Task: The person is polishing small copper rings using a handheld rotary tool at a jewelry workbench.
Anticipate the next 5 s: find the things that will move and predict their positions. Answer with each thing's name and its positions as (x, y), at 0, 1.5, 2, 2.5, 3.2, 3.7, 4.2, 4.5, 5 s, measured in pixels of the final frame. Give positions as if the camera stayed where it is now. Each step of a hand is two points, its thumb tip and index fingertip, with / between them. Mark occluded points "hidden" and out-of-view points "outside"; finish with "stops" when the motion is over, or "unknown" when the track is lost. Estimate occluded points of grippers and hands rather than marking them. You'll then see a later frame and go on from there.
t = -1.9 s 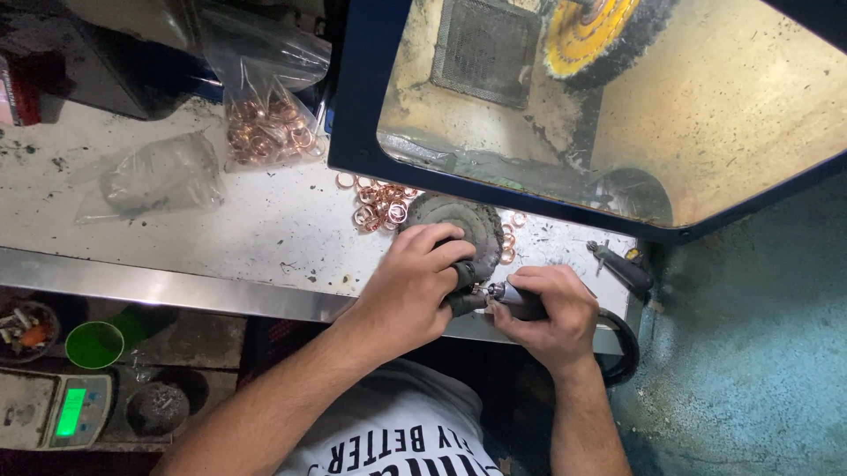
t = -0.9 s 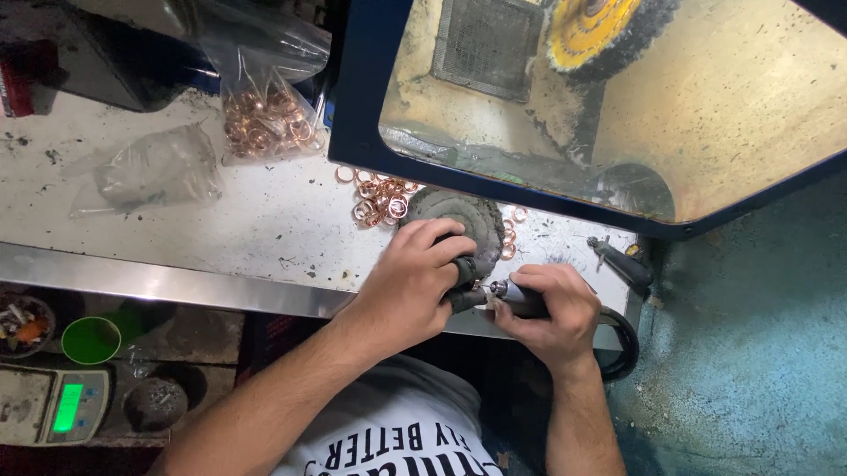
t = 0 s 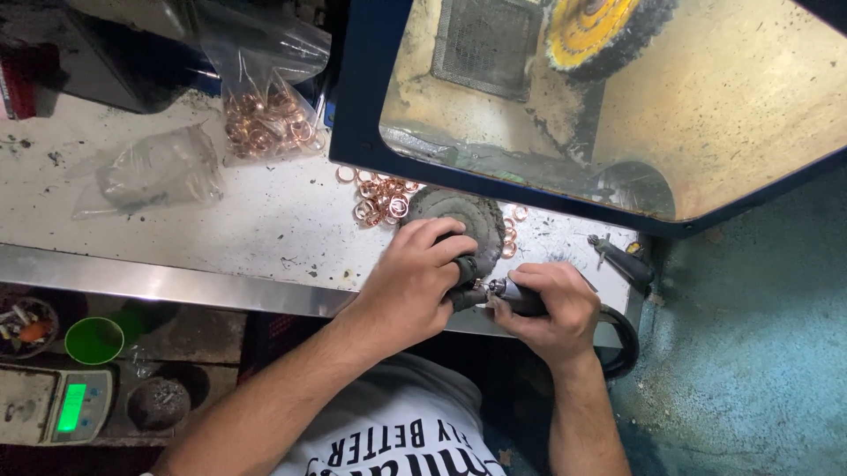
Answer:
gray rotary tool handpiece: (520, 295) (577, 285) (577, 287) (582, 233) (521, 259) (529, 259) (536, 269) (544, 274) (544, 274)
left hand: (440, 289)/(455, 277) (389, 231)/(373, 212) (344, 239)/(335, 216) (329, 252)/(330, 249) (324, 260)/(324, 266) (447, 296)/(451, 280) stops
right hand: (491, 290)/(512, 275) (552, 271)/(582, 272) (554, 272)/(583, 272) (554, 227)/(580, 216) (467, 275)/(507, 223) (481, 281)/(528, 224) (475, 285)/(527, 234) (484, 289)/(538, 242) (483, 289)/(541, 243)

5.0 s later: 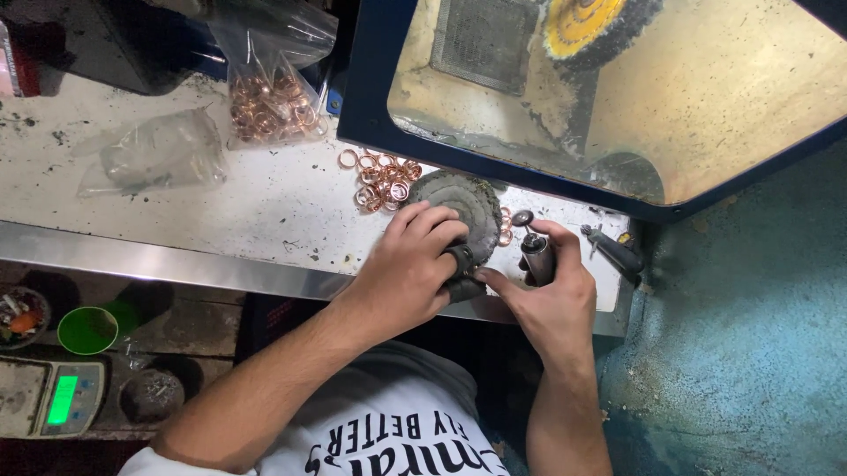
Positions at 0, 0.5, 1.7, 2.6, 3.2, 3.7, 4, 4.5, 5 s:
small dark abrasive strip: (584, 273) (584, 273) (584, 273) (573, 267) (575, 268) (500, 271) (489, 263) (490, 265) (498, 268)
left hand: (440, 282)/(449, 265) (440, 277)/(450, 261) (466, 283)/(456, 250) (444, 273)/(449, 256) stops
right hand: (480, 273)/(537, 229) (523, 250)/(558, 242) (310, 326)/(294, 308) (568, 268)/(574, 270) (567, 271)/(571, 269) (494, 272)/(495, 264) (489, 272)/(499, 250) (491, 269)/(500, 258) (495, 268)/(507, 267)

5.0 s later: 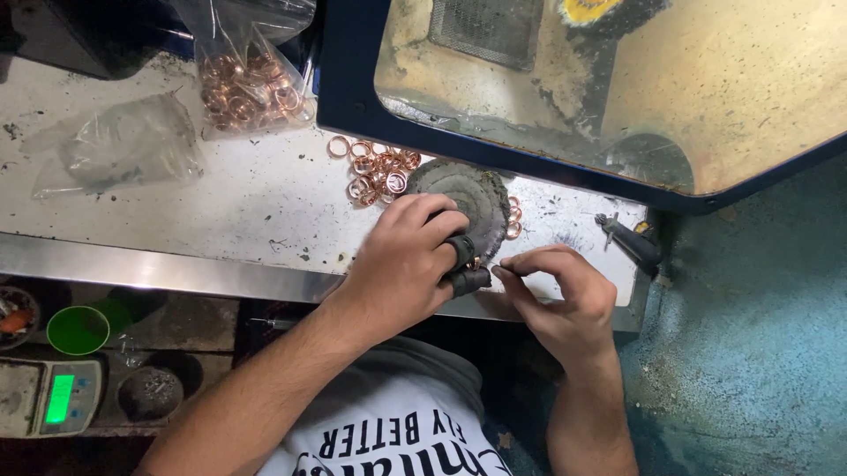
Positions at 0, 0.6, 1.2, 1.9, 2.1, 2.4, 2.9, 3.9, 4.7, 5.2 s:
small copper ring: (475, 263) (473, 271) (515, 306) hidden hidden hidden (491, 257) (472, 271) stops
small dark abrasive strip: (504, 268) (531, 261) (571, 265) (564, 257) stops
left hand: (447, 268)/(451, 255) (459, 279)/(448, 264) (531, 334)/(509, 259) (444, 272)/(456, 266) (444, 273)/(455, 266) (392, 273)/(401, 262) (406, 275)/(412, 257) (436, 274)/(441, 265) (452, 286)/(439, 264) (468, 290)/(455, 255)
right hand: (500, 267)/(514, 267) (531, 265)/(558, 253) (574, 272)/(593, 264) (515, 278)/(517, 275) (477, 271)/(478, 265) (483, 246)/(479, 234) (493, 272)/(490, 263) (474, 271)/(469, 269) (332, 344)/(340, 307) (534, 332)/(543, 310)

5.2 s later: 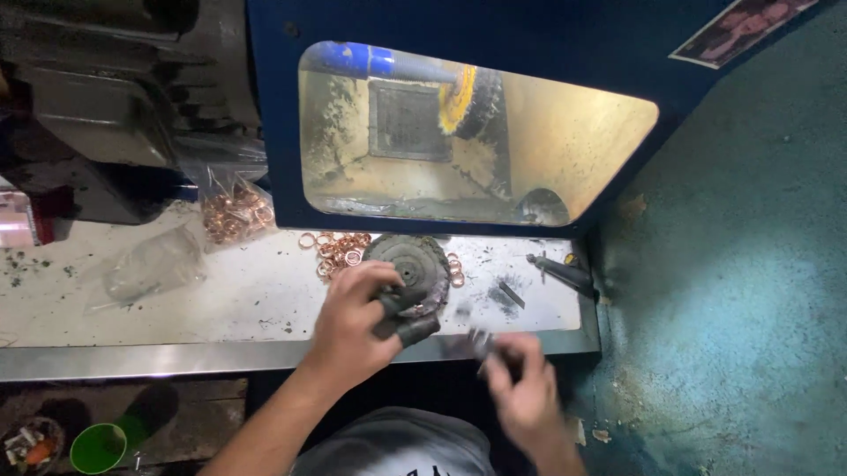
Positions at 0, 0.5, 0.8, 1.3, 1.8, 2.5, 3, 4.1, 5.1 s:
gray rotary tool handpiece: (495, 353) (473, 261) (476, 261) (467, 281) (485, 287) (469, 314) stops
left hand: (420, 330)/(404, 303) (407, 325)/(409, 312) (408, 324)/(410, 311) (412, 322)/(412, 309) (428, 326)/(411, 310) (398, 322)/(407, 314) stops
right hand: (492, 361)/(500, 341) (469, 265)/(472, 243) (469, 265)/(474, 242) (430, 316)/(471, 266) (475, 297)/(487, 274) (445, 317)/(461, 300) stops

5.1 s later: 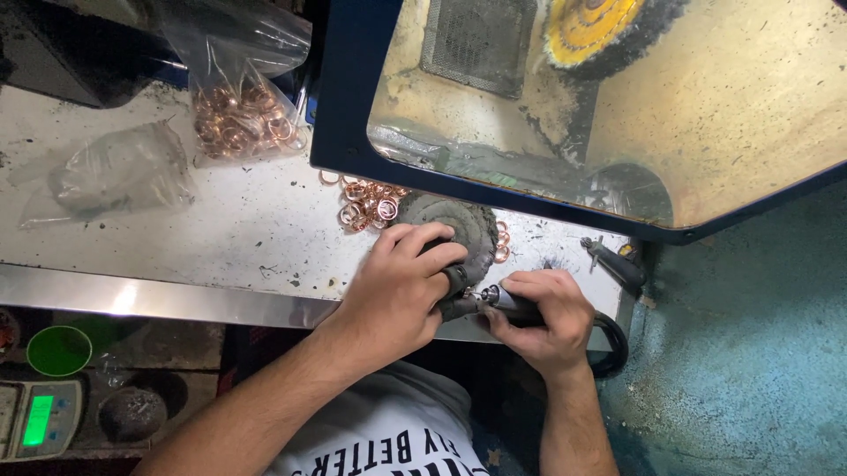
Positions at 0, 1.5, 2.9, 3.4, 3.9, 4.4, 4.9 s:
gray rotary tool handpiece: (512, 303) (511, 302) (548, 300) (550, 300) (550, 300) (515, 304) (511, 302)
right hand: (484, 302)/(504, 284) (484, 301)/(503, 283) (520, 293)/(557, 288) (525, 290)/(559, 286) (524, 290)/(558, 285) (483, 297)/(510, 285) (484, 299)/(504, 282)

